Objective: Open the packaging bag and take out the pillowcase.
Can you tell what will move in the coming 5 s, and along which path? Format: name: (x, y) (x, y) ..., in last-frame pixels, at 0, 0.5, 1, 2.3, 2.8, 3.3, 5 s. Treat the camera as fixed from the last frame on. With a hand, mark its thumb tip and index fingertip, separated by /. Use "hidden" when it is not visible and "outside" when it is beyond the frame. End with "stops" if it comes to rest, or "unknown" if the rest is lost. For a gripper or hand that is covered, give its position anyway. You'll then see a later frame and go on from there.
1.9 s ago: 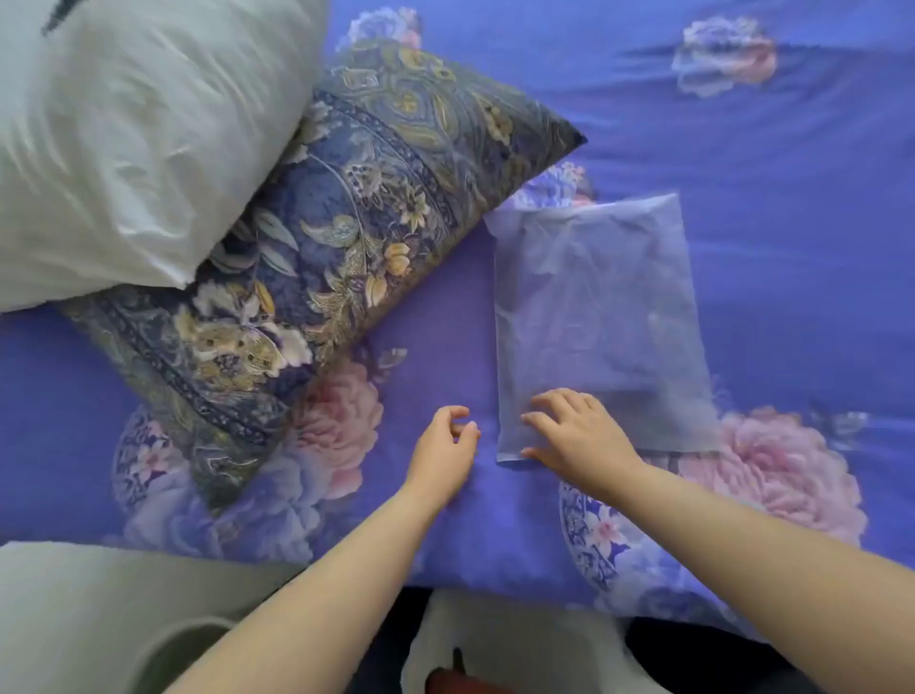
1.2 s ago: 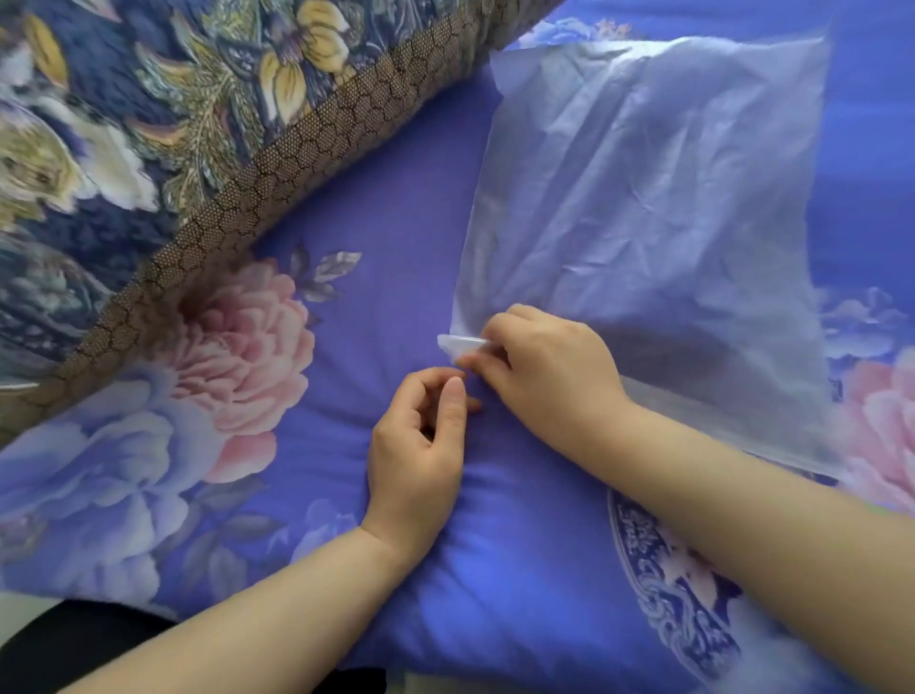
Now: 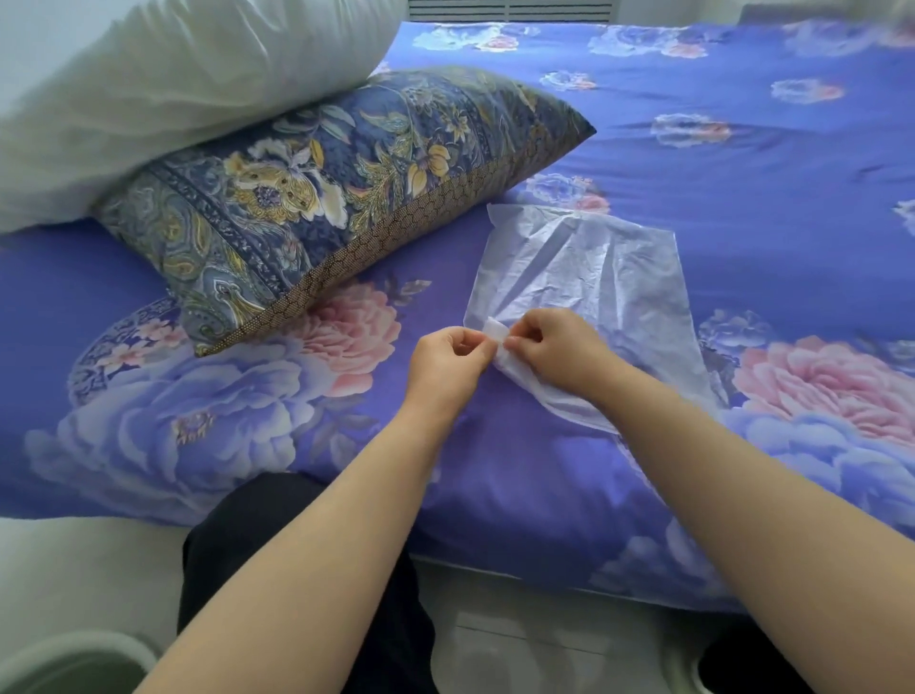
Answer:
translucent plastic packaging bag: (589, 293) (579, 295) (575, 300) (628, 343) (652, 331) (718, 319) (653, 363)
purple floral pillowcase: hidden hidden hidden hidden (643, 413) (643, 413) (823, 506)
folded purple pillowcase: hidden hidden hidden hidden (649, 389) (649, 389) (879, 493)
left hand: (496, 343)/(496, 350) (505, 347)/(501, 354) (476, 350)/(465, 322) (527, 407)/(513, 413) (521, 415)/(572, 373) (644, 438)/(696, 349) (587, 346)/(544, 335)
right hand: (508, 338)/(509, 347) (501, 338)/(508, 351) (499, 330)/(498, 340) (713, 427)/(768, 419) (753, 394)/(738, 404) (655, 382)/(651, 409) (775, 483)/(789, 465)

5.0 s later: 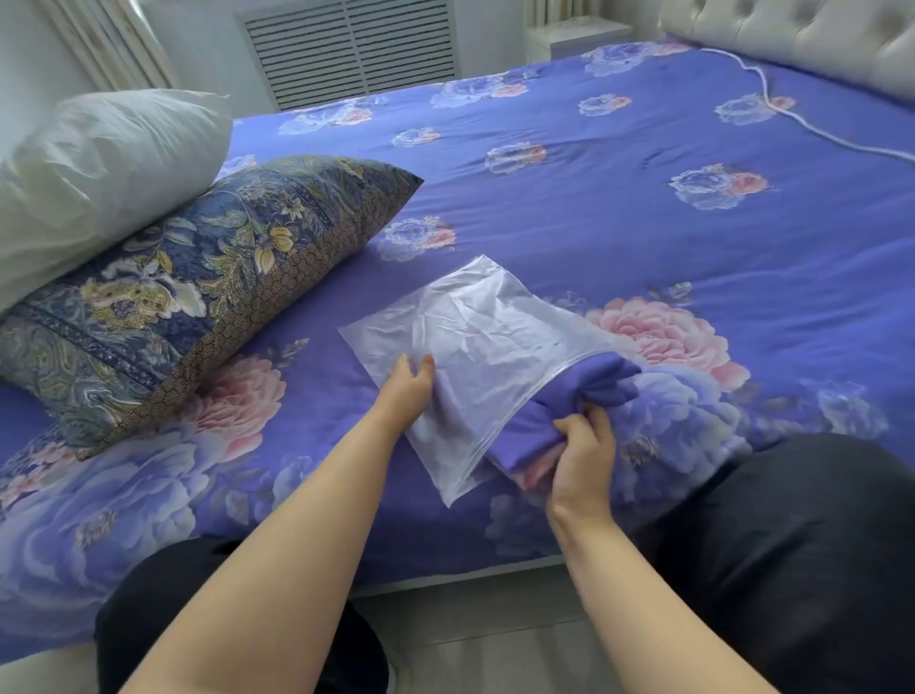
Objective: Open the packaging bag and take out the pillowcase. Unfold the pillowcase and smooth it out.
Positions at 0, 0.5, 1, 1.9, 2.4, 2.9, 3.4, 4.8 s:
translucent plastic packaging bag: (472, 355) (417, 331) (335, 367) (335, 367) (401, 367) (602, 226) (683, 201) (683, 201)
purple floral pillowcase: (558, 422) (533, 387) (501, 341) (360, 336) (341, 358) (399, 320) (419, 348) (368, 353)
folded purple pillowcase: (560, 401) (529, 359) (501, 323) (425, 395) (447, 345) (551, 273) (798, 225) (798, 225)
left hand: (430, 356)/(405, 357) (384, 369)/(339, 360) (504, 395)/(492, 333) (367, 357)/(346, 383) (304, 378)/(310, 382) (363, 341)/(379, 338) (403, 382)/(398, 378) (312, 288)/(281, 303)

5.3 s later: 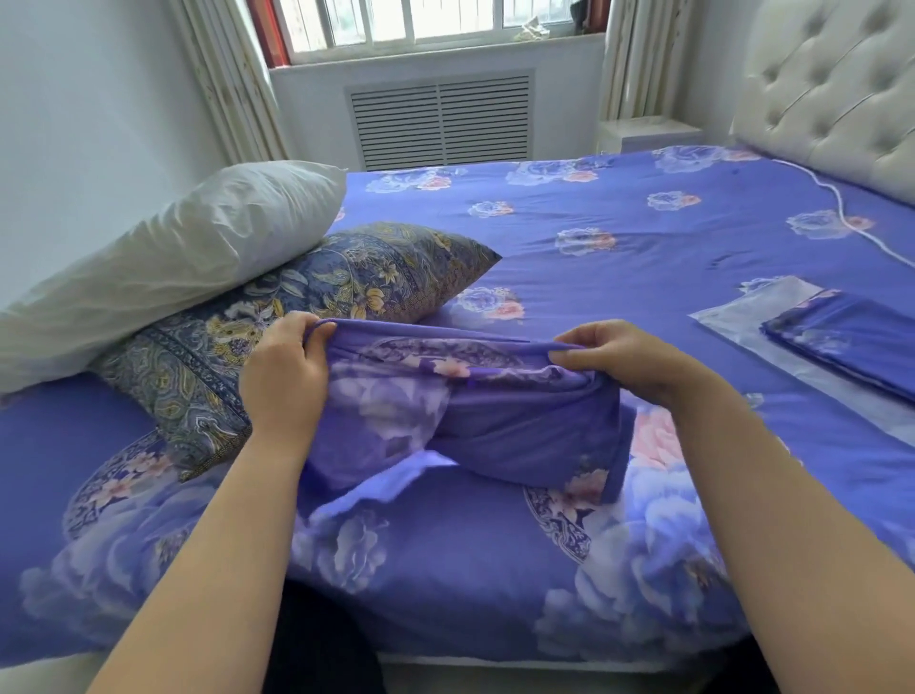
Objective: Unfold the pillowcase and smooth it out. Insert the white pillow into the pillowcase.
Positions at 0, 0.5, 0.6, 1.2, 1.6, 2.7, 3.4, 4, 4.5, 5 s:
purple floral pillowcase: (457, 408) (503, 374) (508, 363) (559, 555) (524, 498) (523, 459) (497, 475) (489, 487) (489, 479) (465, 463)
white pillow: (186, 258) (186, 258) (186, 258) (186, 258) (186, 258) (186, 258) (186, 258) (186, 258) (186, 258) (152, 266)
left hand: (325, 321)/(317, 329) (275, 322)/(284, 318) (275, 329)/(297, 317) (151, 156)/(151, 97) (370, 372)/(355, 372) (423, 467)/(395, 446) (298, 464)/(289, 438) (400, 470)/(380, 453) (403, 473)/(380, 456) (237, 257)/(243, 241)
right hand: (556, 358)/(550, 356) (704, 243)/(676, 226) (720, 228)/(700, 195) outside (632, 330)/(636, 337) (588, 474)/(630, 465) (638, 448)/(647, 424) (446, 431)/(462, 435) (447, 457)/(478, 437) (387, 393)/(406, 392)

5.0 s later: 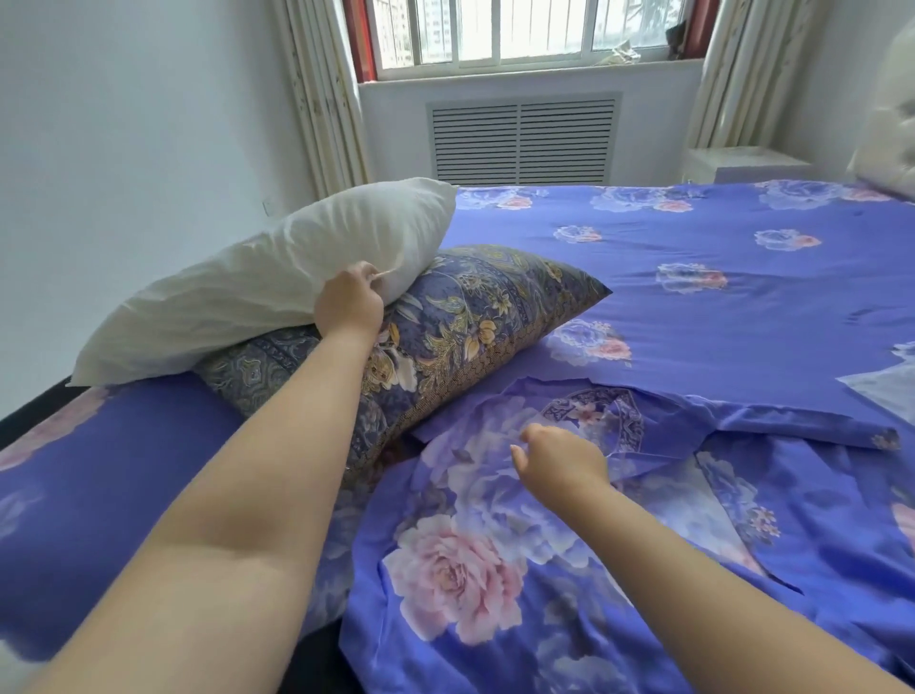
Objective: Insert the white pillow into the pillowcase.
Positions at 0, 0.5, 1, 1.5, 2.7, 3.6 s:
purple floral pillowcase: (586, 529) (576, 574) (576, 574) (576, 574) (576, 574) (589, 574)
white pillow: (279, 279) (312, 308) outside outside outside outside
left hand: (365, 277)/(370, 260) (322, 389)/(271, 427) (608, 326)/(603, 277) (783, 488)/(765, 477) (739, 550)/(708, 460) (629, 508)/(615, 501)
right hand: (512, 441)/(527, 440) (417, 288)/(458, 284) (788, 411)/(859, 379) (803, 620)/(788, 526) (744, 552)/(731, 490) (799, 404)/(775, 368)

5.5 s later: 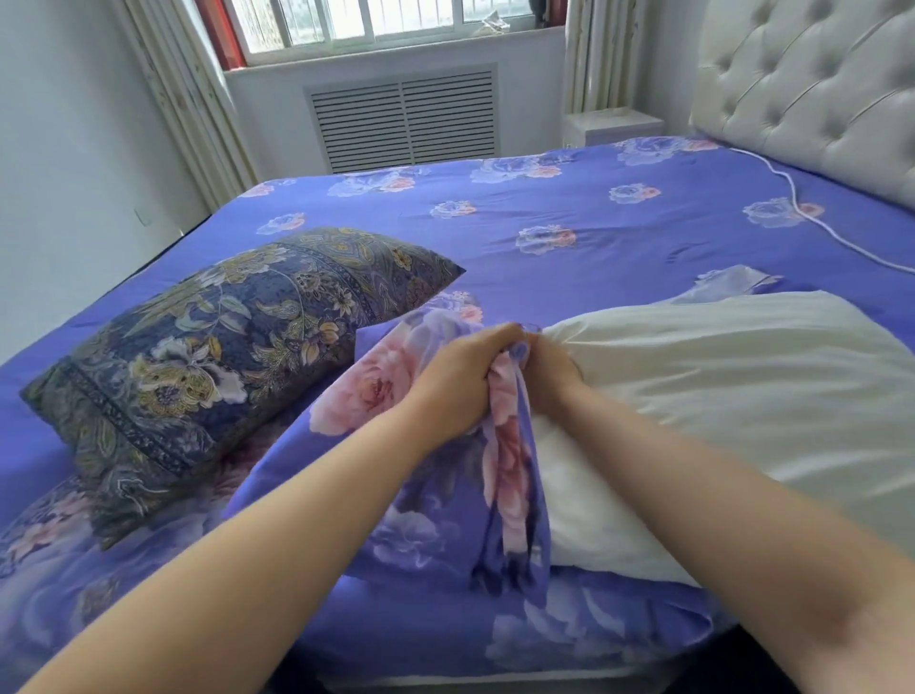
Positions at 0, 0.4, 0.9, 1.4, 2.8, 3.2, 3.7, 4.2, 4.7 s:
purple floral pillowcase: (422, 458) (434, 458) (433, 445) (402, 454) (407, 460) (412, 456) (413, 469) (408, 464) (406, 460)
white pillow: (729, 415) (711, 417) (712, 417) (705, 418) (717, 432) (721, 427) (709, 432) (683, 416) (683, 416)
left hand: (488, 375)/(527, 347) (462, 412)/(448, 398) (406, 323)/(404, 332) (386, 394)/(360, 350) (392, 451)/(370, 459) (487, 497)/(455, 494) (486, 546)/(491, 546) (430, 555)/(431, 545) (427, 496)/(418, 502)
right hand: (512, 362)/(514, 357) (506, 348)/(507, 317) (514, 350)/(521, 310) (499, 347)/(478, 323) (477, 457)/(527, 393) (508, 459)/(557, 412) (487, 479)/(520, 428) (415, 526)/(417, 496) (442, 454)/(455, 442)

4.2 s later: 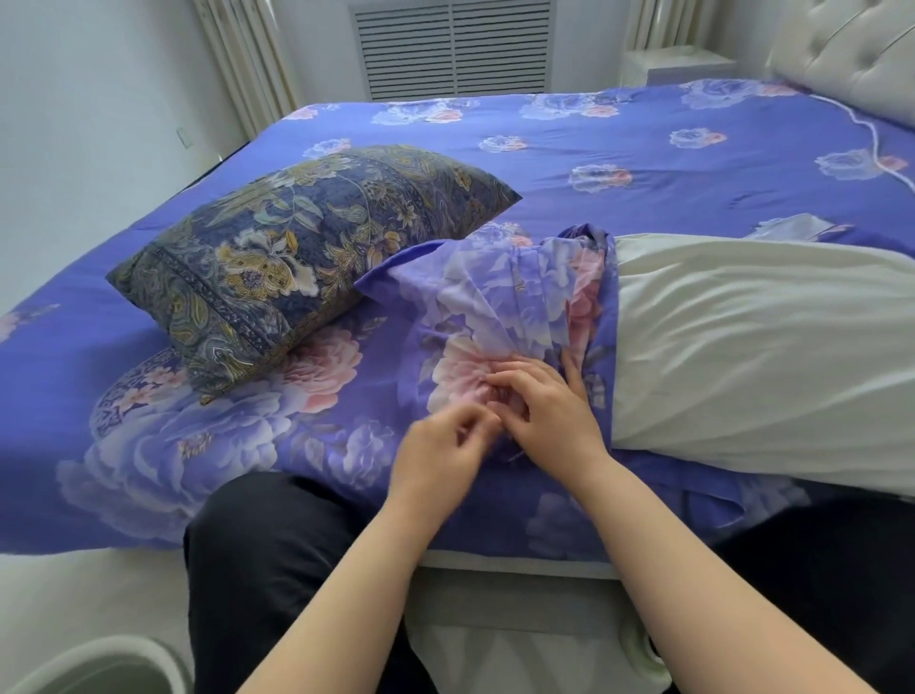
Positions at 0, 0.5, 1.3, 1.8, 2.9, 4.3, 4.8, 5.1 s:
purple floral pillowcase: (493, 336) (492, 335) (490, 342) (484, 347) (502, 329) (503, 341) (506, 334) (521, 330)
white pillow: (751, 351) (751, 351) (751, 351) (751, 351) (751, 351) (751, 351) (751, 351) (777, 349)
left hand: (501, 423)/(501, 417) (498, 378)/(489, 383) (423, 339)/(425, 357) (369, 314)/(364, 320) (442, 327)/(438, 337) (453, 326)/(441, 331) (464, 352)/(457, 364) (444, 297)/(452, 330)
right hand: (487, 400)/(485, 381) (514, 342)/(523, 337) (536, 251)/(547, 256) (489, 267)/(513, 260) (467, 409)/(457, 417) (539, 264)/(553, 253) (578, 301)/(587, 292) (625, 359)/(639, 396)

